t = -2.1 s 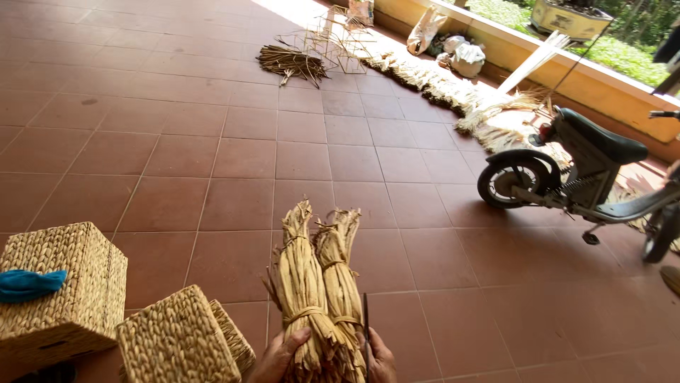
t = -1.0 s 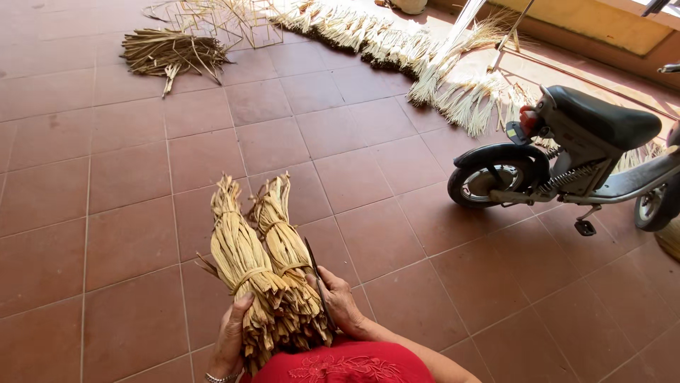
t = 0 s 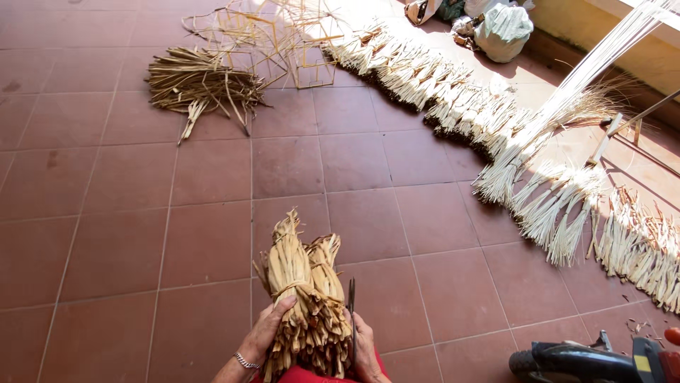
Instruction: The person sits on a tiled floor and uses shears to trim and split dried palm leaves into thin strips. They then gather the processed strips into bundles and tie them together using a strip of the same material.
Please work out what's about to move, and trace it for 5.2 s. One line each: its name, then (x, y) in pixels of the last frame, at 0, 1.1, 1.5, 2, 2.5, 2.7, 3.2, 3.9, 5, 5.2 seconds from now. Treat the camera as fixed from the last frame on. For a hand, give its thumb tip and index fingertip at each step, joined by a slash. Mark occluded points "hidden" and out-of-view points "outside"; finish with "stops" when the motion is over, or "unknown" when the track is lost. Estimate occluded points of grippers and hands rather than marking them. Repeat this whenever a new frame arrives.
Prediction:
thin bundle of dried leaves: hidden (384, 145) (379, 143) (379, 143) (376, 150) (380, 147) (392, 145) (393, 148) (404, 149) (402, 147)
thick pale bundle of dried leaves: (289, 271) (399, 142) (403, 137) stops
thick tied bundle of dried leaves: (326, 282) (420, 170) (417, 164) stops
black metal shears: (352, 309) (416, 135) (425, 169) (426, 182) (422, 197) (421, 185) stops
left hand: (292, 300)/(302, 302) (378, 163)/(372, 151) (363, 190)/(360, 191) (365, 169)/(359, 167) (371, 167)/(364, 162) (374, 163)/(369, 157) (386, 156)/(381, 160) (384, 149)/(385, 153) (386, 154)/(382, 153) (389, 154)/(387, 157)
right hand: (346, 313)/(334, 310) (407, 186)/(419, 181) (411, 208)/(422, 207) (421, 217)/(434, 215) (424, 231)/(433, 225) (434, 207)/(438, 206) (387, 152)/(392, 147) (389, 155)/(390, 150) (395, 152)/(397, 151) (397, 151)/(398, 150)

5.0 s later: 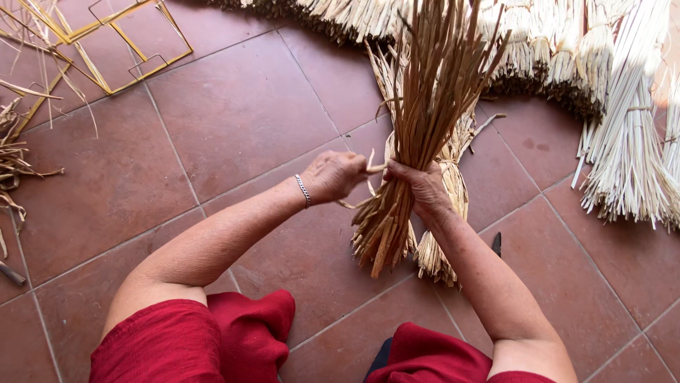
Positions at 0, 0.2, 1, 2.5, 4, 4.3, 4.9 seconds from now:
thin bundle of dried leaves: (412, 154) (410, 154) (423, 137) (424, 124) (424, 94) (426, 98) (415, 106)
left hand: (369, 175)/(359, 174) (379, 176)/(374, 184) (383, 151)/(383, 156) (384, 154)/(374, 160) (372, 121)/(372, 119) (368, 137)/(364, 131) (381, 122)/(380, 127)
right hand: (391, 165)/(393, 159) (395, 162)/(396, 157) (396, 150)/(396, 150) (396, 151)/(396, 147) (390, 121)/(390, 118) (398, 119)/(393, 116) (393, 122)/(372, 109)

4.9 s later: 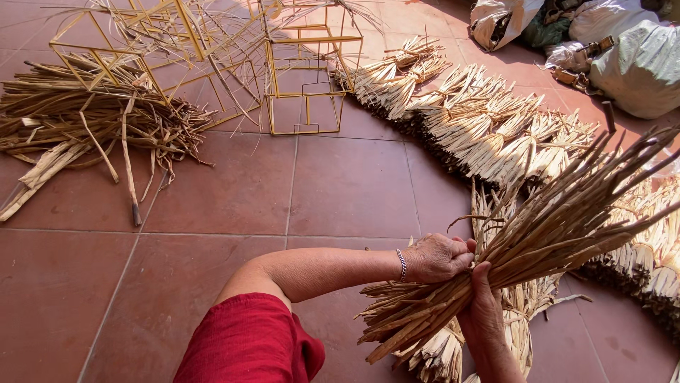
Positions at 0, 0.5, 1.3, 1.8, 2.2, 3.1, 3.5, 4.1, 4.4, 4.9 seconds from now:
thin bundle of dried leaves: (510, 261) (524, 274) (484, 301) (464, 228) (421, 115) hidden hidden hidden hidden hidden
thick pale bundle of dried leaves: (483, 234) (483, 234) (483, 234) (483, 234) (483, 234) (481, 314) (468, 300) (415, 347) (411, 355) (407, 351)
thick tied bundle of dried leaves: (516, 319) (516, 319) (516, 319) (516, 319) (516, 319) (518, 352) (524, 358) stops
dark curled leaf tie strip: hidden hidden hidden hidden hidden (509, 295) (502, 283) (439, 328) (439, 333) (445, 327)
left hand: (472, 258)/(466, 261) (450, 331)/(449, 262) (358, 318)/(385, 280) (362, 254)/(375, 222) (426, 167)/(424, 149) (455, 371)/(422, 329) (416, 340)/(410, 318) (385, 341)/(375, 337) (413, 336)/(414, 331) (407, 330)/(408, 326)
right hand: (487, 265)/(469, 245) (530, 262)/(508, 257) (581, 284)/(577, 280) (614, 323)/(576, 308) (565, 357)/(558, 355) outside outside (410, 351)/(417, 344) (429, 350)/(433, 348) (431, 342)/(433, 345)

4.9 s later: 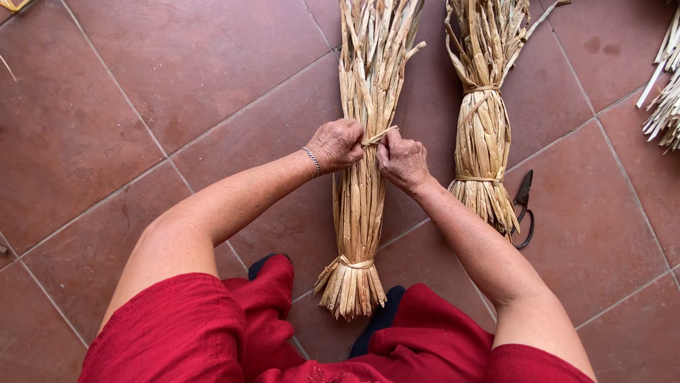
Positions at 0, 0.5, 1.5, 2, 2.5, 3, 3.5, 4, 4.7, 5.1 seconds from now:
thick pale bundle of dried leaves: (363, 165) (393, 148) (336, 95) (333, 100) (333, 97) (327, 99) (334, 98) (330, 106) (338, 103) (306, 80)
dark curled leaf tie strip: (374, 138) (349, 90) stops
tan leaf tie strip: (356, 264) (372, 244) (313, 177) (308, 179) (314, 176) (307, 174) (321, 182) (310, 185) (313, 187) (282, 177)
left hand: (356, 143)/(355, 137) (342, 183)/(330, 184) (311, 186)/(296, 165) (303, 178)/(301, 164) (306, 177)/(309, 173) (299, 155)/(297, 157) (316, 188)/(304, 166) (291, 180)/(298, 181) (313, 149)/(309, 145) (291, 133)/(284, 118)
right hand: (385, 140)/(389, 140) (437, 158)/(415, 175) (339, 166)/(349, 149) (316, 184)/(316, 178) (317, 184)/(318, 176) (325, 174)/(330, 175) (329, 171)/(335, 171) (317, 171)/(322, 156) (324, 173)/(314, 166) (279, 152)/(303, 125)

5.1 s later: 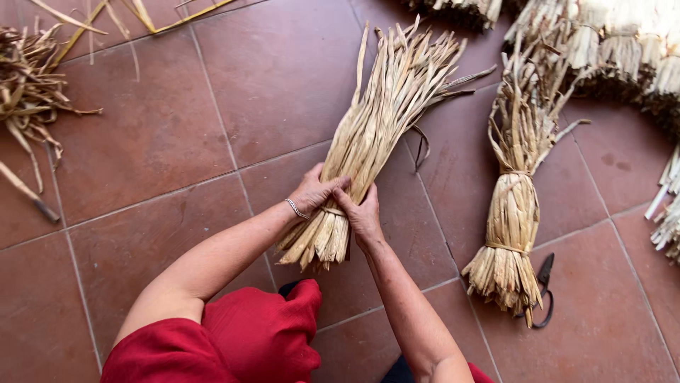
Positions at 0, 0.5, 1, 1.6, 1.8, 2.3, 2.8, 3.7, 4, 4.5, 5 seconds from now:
thick pale bundle of dried leaves: (367, 138) (298, 114) (286, 111) (283, 108) (282, 106) (283, 105) (298, 118) (297, 113) (293, 116) (293, 116) (291, 108)
long dried leaf strand: hidden (356, 147) (356, 158) (403, 153) (414, 134) (396, 155) stops
tan leaf tie strip: (331, 211) (271, 182) (263, 177) (266, 174) (266, 175) (269, 171) (289, 173) (288, 163) (283, 156) (339, 248) (305, 283)
left hand: (349, 176)/(341, 164) (267, 139)/(260, 132) (252, 146)/(243, 132) (245, 166)/(247, 164) (247, 165)/(245, 164) (261, 184)/(256, 168) (280, 180)/(275, 178) (280, 168)/(259, 145) (264, 142)/(263, 142) (327, 194)/(316, 199) (287, 163)/(273, 152)
right hand: (336, 188)/(356, 172) (310, 173)/(319, 166) (280, 194)/(288, 191) (351, 158)/(349, 164) (369, 167)/(373, 173) (278, 188)/(291, 179) (303, 188)/(323, 188) (314, 179)/(317, 170) (308, 187)/(324, 172) (360, 165)/(359, 169) (275, 178)/(300, 154)

